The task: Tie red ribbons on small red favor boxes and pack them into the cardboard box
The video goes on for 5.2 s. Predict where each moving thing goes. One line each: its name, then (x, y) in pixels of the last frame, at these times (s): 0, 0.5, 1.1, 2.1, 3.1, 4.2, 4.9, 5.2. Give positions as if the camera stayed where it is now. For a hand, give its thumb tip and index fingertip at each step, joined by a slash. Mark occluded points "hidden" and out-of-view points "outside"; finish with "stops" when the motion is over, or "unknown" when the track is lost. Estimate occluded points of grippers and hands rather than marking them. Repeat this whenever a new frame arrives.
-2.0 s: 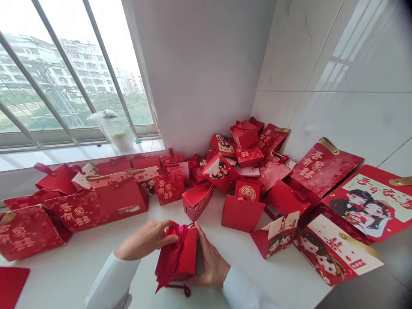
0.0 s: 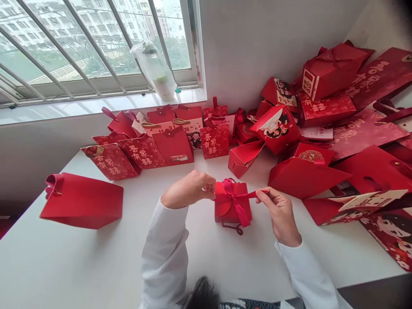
small red favor box with ribbon bow: (232, 203) (231, 198) (231, 194) (237, 201) (230, 194) (232, 199) stops
left hand: (214, 194)/(209, 199) (217, 183)/(212, 182) (233, 175)/(230, 177) (240, 203)/(242, 206) (219, 186)/(215, 183) (215, 212)/(214, 216) (209, 207)/(213, 212) (208, 211)/(221, 215)
right hand: (257, 191)/(256, 196) (268, 195)/(267, 189) (245, 193)/(244, 199) (248, 194)/(246, 196) (259, 197)/(256, 197) (240, 179)/(235, 181) (241, 196)/(243, 204) (244, 197)/(248, 205)

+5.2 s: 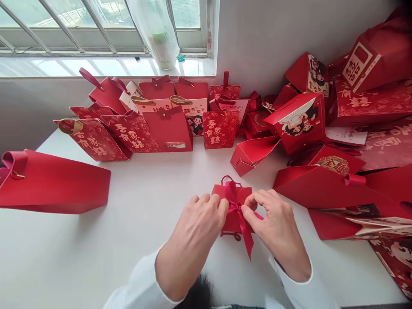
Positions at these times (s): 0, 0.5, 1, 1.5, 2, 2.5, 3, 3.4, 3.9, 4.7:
left hand: (201, 218)/(216, 225) (210, 209)/(223, 206) (227, 203)/(231, 208) (222, 209)/(231, 205) (219, 205)/(228, 208) (218, 209)/(226, 213) (227, 210)/(231, 209) (227, 196)/(235, 198) (233, 193)/(229, 200) (213, 203)/(214, 193)
right hand: (246, 205)/(250, 216) (244, 210)/(248, 216) (242, 208)/(245, 214) (258, 202)/(253, 203) (255, 213)/(259, 218) (252, 219)/(260, 223) (249, 209)/(261, 219) (251, 211)/(264, 222) (252, 212)/(267, 226) (258, 201)/(256, 202)

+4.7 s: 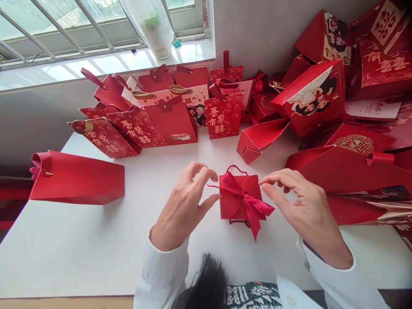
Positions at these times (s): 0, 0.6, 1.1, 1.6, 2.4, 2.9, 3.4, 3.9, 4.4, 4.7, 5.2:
left hand: (219, 190)/(219, 181) (218, 208)/(226, 210) (207, 195)/(217, 200) (227, 194)/(217, 208) (224, 201)/(220, 207) (253, 218)/(259, 205) (246, 221)/(253, 217) (242, 220)/(248, 220) (241, 219)/(247, 221) (242, 220)/(248, 221) (241, 211)/(246, 216)
right hand: (265, 187)/(263, 188) (246, 195)/(247, 200) (247, 201)/(248, 200) (248, 197)/(248, 202) (252, 191)/(250, 198) (254, 191)/(252, 197) (255, 190)/(252, 197) (254, 190)/(251, 198) (234, 178)/(236, 183) (243, 175)/(241, 178) (242, 176)/(240, 180)

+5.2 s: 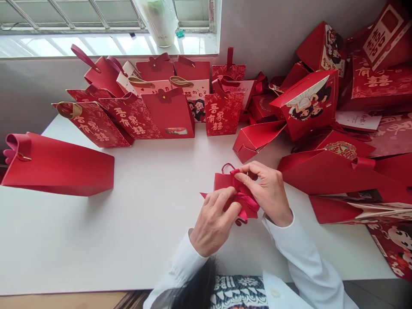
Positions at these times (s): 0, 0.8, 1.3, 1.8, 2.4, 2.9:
left hand: (234, 207)/(238, 212) (231, 210)/(237, 215) (224, 208)/(229, 207) (234, 193)/(240, 195) (225, 195)/(220, 180) (206, 195)/(220, 200)
right hand: (237, 173)/(235, 177) (235, 171)/(233, 177) (257, 200)/(264, 198) (256, 203)/(261, 212) (260, 206)/(264, 206) (256, 199)/(264, 208)

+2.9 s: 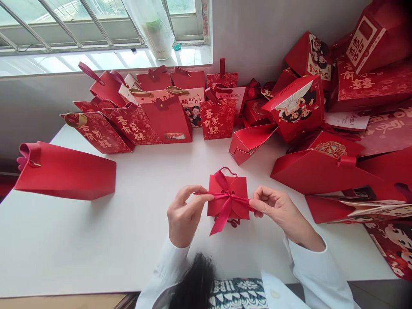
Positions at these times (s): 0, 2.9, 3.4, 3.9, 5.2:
red floral gift bag with cartoon couple: (296, 108) (296, 108) (296, 108) (296, 108) (210, 134)

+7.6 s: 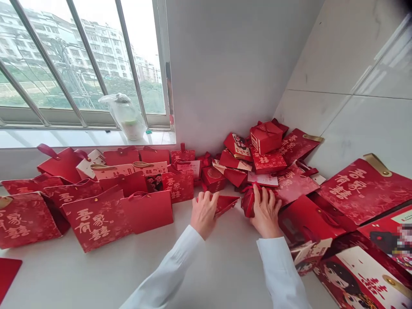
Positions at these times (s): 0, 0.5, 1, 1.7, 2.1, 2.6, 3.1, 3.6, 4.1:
small wedge-shaped red gift box: (220, 205) (194, 198) (187, 203) stops
red favor box with gold emblem and ribbon: (259, 203) (228, 238) (230, 241) (215, 264) (212, 268) (216, 276) stops
left hand: (212, 213)/(217, 193) (188, 210)/(193, 191) (221, 233)/(222, 231) (212, 249)/(202, 257) (212, 248)/(205, 256) (223, 271)/(222, 268) (219, 258)/(222, 266) (219, 253)/(218, 267) (211, 266)/(217, 250)
right hand: (256, 215)/(255, 186) (236, 260)/(226, 238) (247, 248)/(253, 231) (228, 256)/(227, 251) (233, 270)/(231, 273) (231, 267)/(233, 262) (227, 261)/(223, 255) (233, 287)/(228, 296) (233, 290)/(228, 275)

